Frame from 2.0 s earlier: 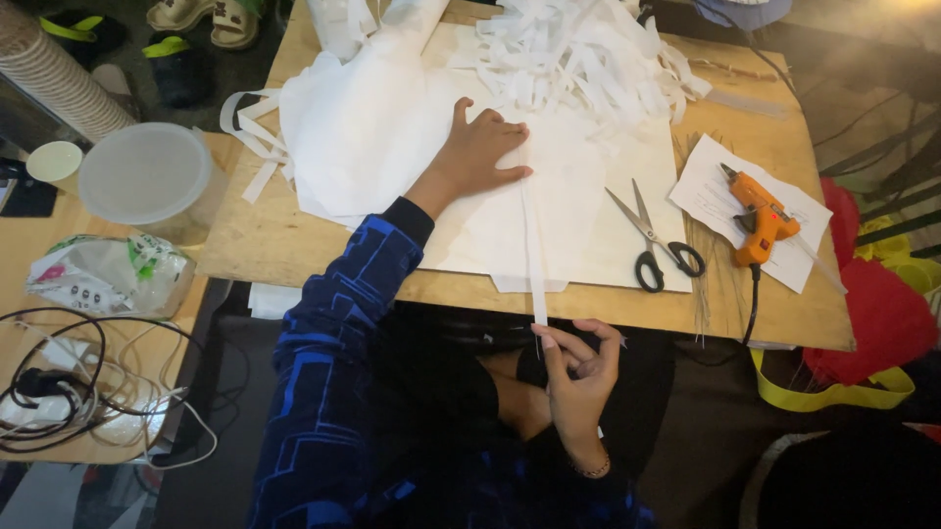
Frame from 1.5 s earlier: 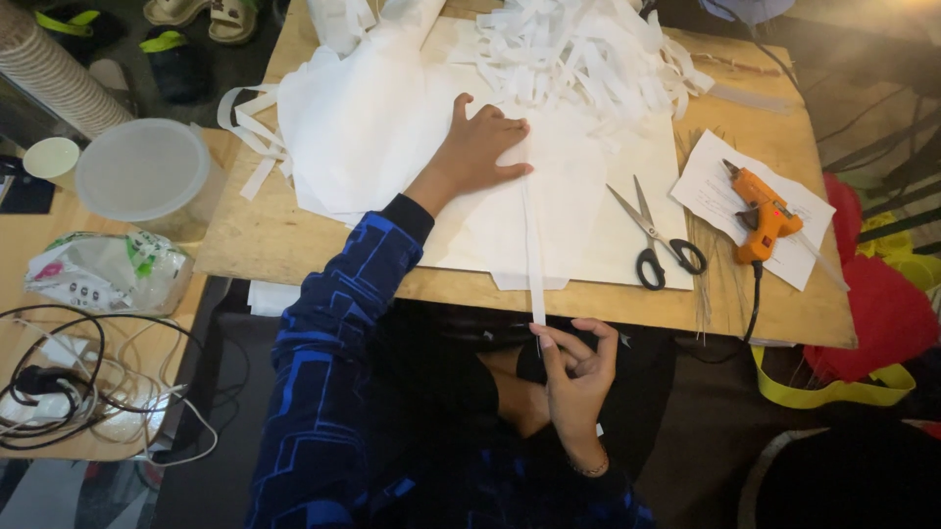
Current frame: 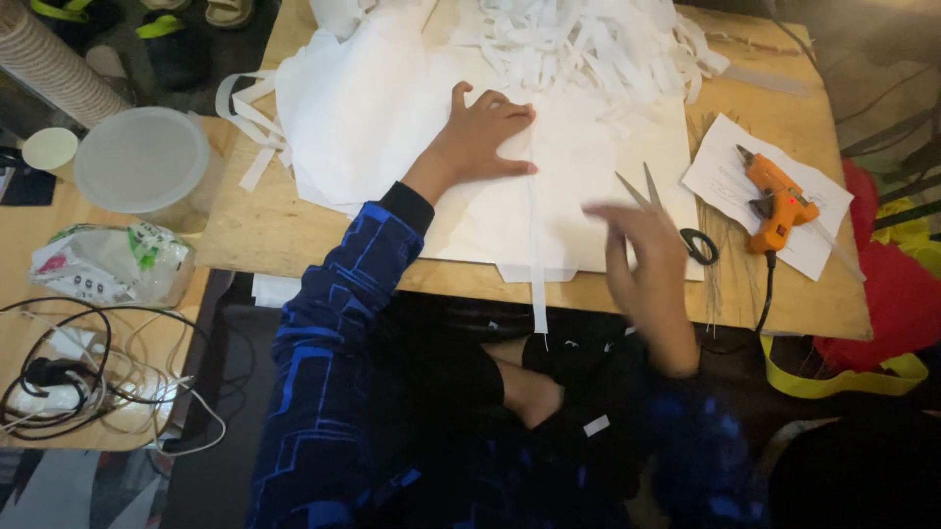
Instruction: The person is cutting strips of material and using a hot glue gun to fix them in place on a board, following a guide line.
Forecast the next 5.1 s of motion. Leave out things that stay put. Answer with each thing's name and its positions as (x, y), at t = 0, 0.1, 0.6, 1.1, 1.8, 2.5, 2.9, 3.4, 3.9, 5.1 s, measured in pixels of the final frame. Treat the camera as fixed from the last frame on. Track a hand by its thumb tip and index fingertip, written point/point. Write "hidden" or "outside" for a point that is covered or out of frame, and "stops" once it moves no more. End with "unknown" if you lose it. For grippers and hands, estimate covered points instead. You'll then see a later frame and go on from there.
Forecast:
left hand: (536, 168)/(530, 123) (538, 169)/(533, 119) (541, 171)/(533, 123) (519, 147)/(533, 125) (511, 136)/(533, 124) (509, 135)/(533, 121) (501, 136)/(531, 90) (504, 134)/(526, 117) (503, 132)/(528, 114) (508, 179)/(525, 168)
right hand: (616, 227)/(586, 210) (604, 181)/(567, 158) (557, 148)/(535, 144) (555, 166)/(535, 155) (567, 198)/(534, 185) (559, 193)/(528, 173) (562, 153)/(533, 124) (559, 174)/(530, 146) (565, 217)/(541, 203) (556, 247)/(562, 225)

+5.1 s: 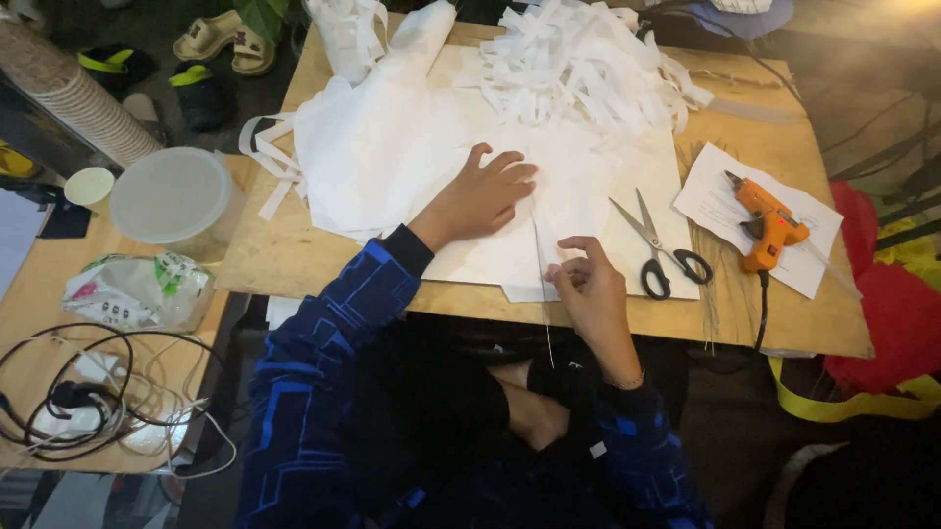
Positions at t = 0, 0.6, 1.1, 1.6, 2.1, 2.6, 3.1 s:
white fabric strip: (545, 250) (546, 147) (535, 134) stops
orange hot glue gun: (769, 213) (769, 213) (769, 213) (769, 213) (771, 214) (780, 205) (790, 201)
left hand: (509, 205)/(525, 196) (524, 192)/(525, 172) (546, 252)/(543, 196) (550, 242)/(540, 177) (531, 183)/(552, 166) (534, 181)/(546, 171) (536, 180)/(545, 177)
right hand: (555, 269)/(560, 247) (568, 121)/(550, 107) (536, 118)/(539, 112) (791, 142)/(792, 128) (771, 228)/(791, 254) (794, 233)/(783, 246) (801, 231)/(788, 239)

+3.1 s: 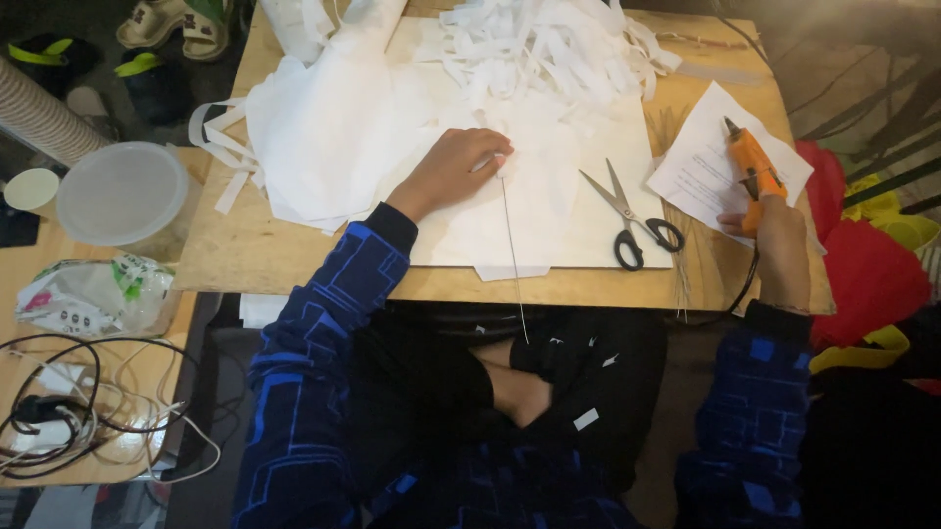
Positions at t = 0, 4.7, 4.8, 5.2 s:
orange hot glue gun: (756, 165) hidden outside (872, 125)
left hand: (500, 157)/(509, 154) (498, 143)/(485, 122) (493, 142)/(484, 138) (501, 198)/(494, 157)

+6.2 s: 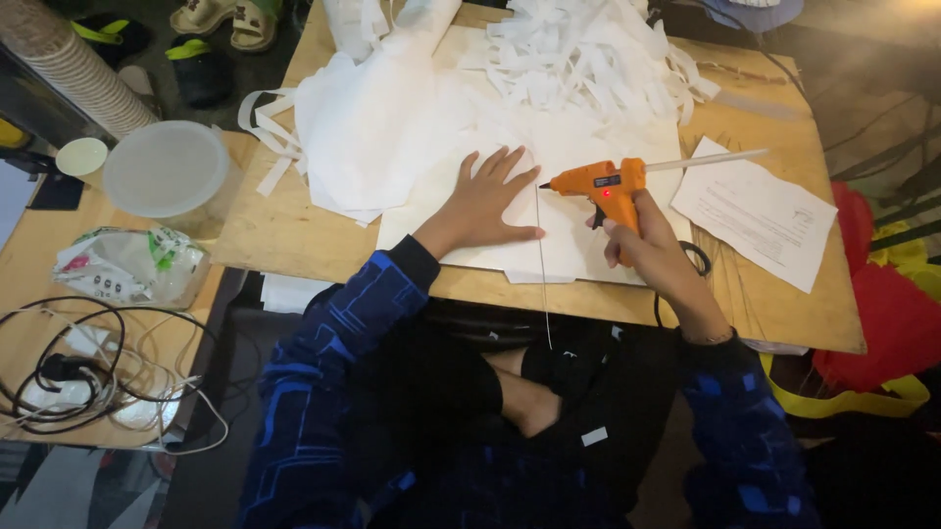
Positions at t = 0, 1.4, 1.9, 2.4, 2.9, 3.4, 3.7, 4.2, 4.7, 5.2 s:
orange hot glue gun: (606, 184) (596, 181) (600, 181) (596, 184) (598, 189) (599, 195) (598, 199) (598, 205) (600, 210) (598, 214)
right hand: (600, 218)/(607, 198) (599, 218)/(601, 206) (604, 220)/(606, 207) (600, 222)/(601, 207) (599, 230)/(605, 212) (600, 237)/(604, 218) (596, 237)/(599, 219) (593, 242)/(600, 226) (597, 247)/(605, 232) (597, 249)/(599, 224)

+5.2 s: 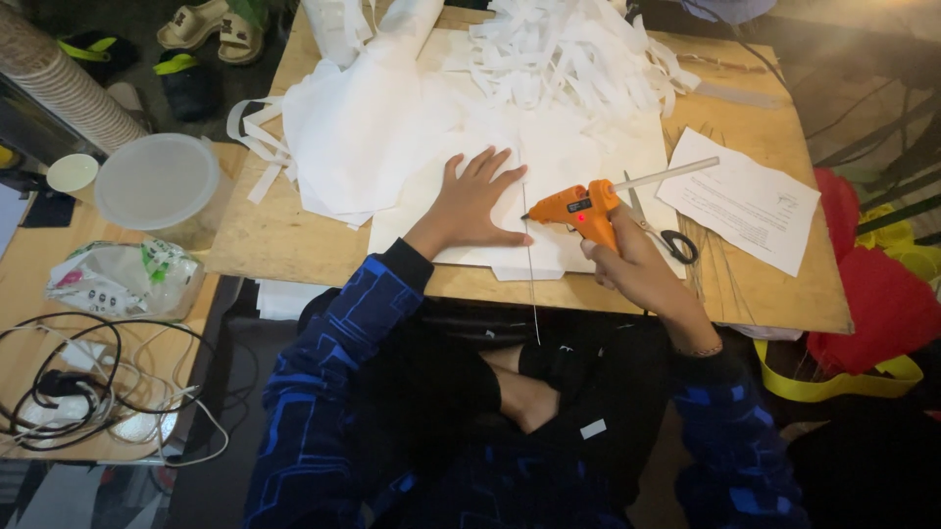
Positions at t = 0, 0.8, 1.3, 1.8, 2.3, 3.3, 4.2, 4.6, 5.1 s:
orange hot glue gun: (582, 209) (593, 220) (595, 225) (594, 229) (597, 235) (594, 246) (598, 249) (602, 248) (606, 244)
left hand: (536, 248)/(525, 171) (537, 251)/(528, 171) (538, 256)/(527, 171) (540, 261)/(528, 170) (541, 263)/(528, 170) (540, 269)/(528, 169) (523, 270)/(530, 166) (528, 270)/(531, 166) (536, 272)/(529, 162)
right hand: (583, 242)/(584, 219) (593, 250)/(593, 211) (597, 257)/(594, 229) (591, 261)/(595, 243) (597, 265)/(598, 245) (599, 278)/(596, 250) (605, 285)/(598, 247) (609, 284)/(601, 247) (609, 278)/(607, 229)

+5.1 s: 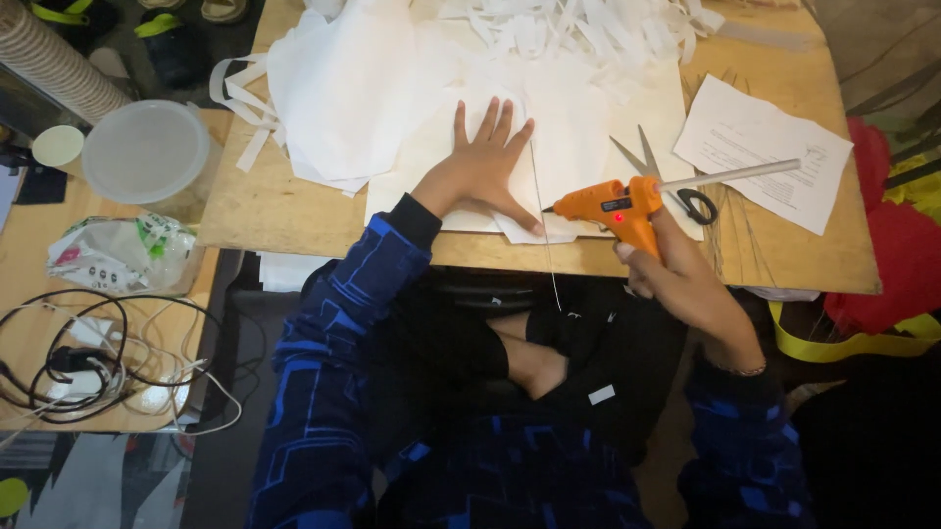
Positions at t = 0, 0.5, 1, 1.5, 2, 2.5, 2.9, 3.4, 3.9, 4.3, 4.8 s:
white fabric strip: (522, 81) (522, 81) (522, 81) (522, 81) (522, 81) (522, 81) (522, 81) (510, 106) (529, 93) (547, 124) (555, 131)
orange hot glue gun: (617, 207) (754, 148) (815, 160) (807, 153) (795, 159) (787, 161) (774, 158) (768, 172) stops
left hand: (542, 239)/(533, 120) (531, 210)/(502, 105) (521, 180)/(498, 126) (518, 178)/(499, 125) (518, 180)/(498, 124) (516, 174)/(499, 125) (500, 150)/(501, 122) (500, 158)/(524, 128) (499, 159)/(520, 137) (537, 230)/(524, 133) (547, 244)/(525, 133)
right hand: (620, 244)/(618, 191) (752, 189)/(730, 160) (812, 180)/(792, 171) (809, 172)/(783, 168) (802, 184)/(782, 185) (796, 180)/(777, 211) (775, 170)/(803, 171) (516, 107)/(525, 116) (547, 102)/(556, 65) (559, 131)/(571, 106) (558, 144)/(569, 114)

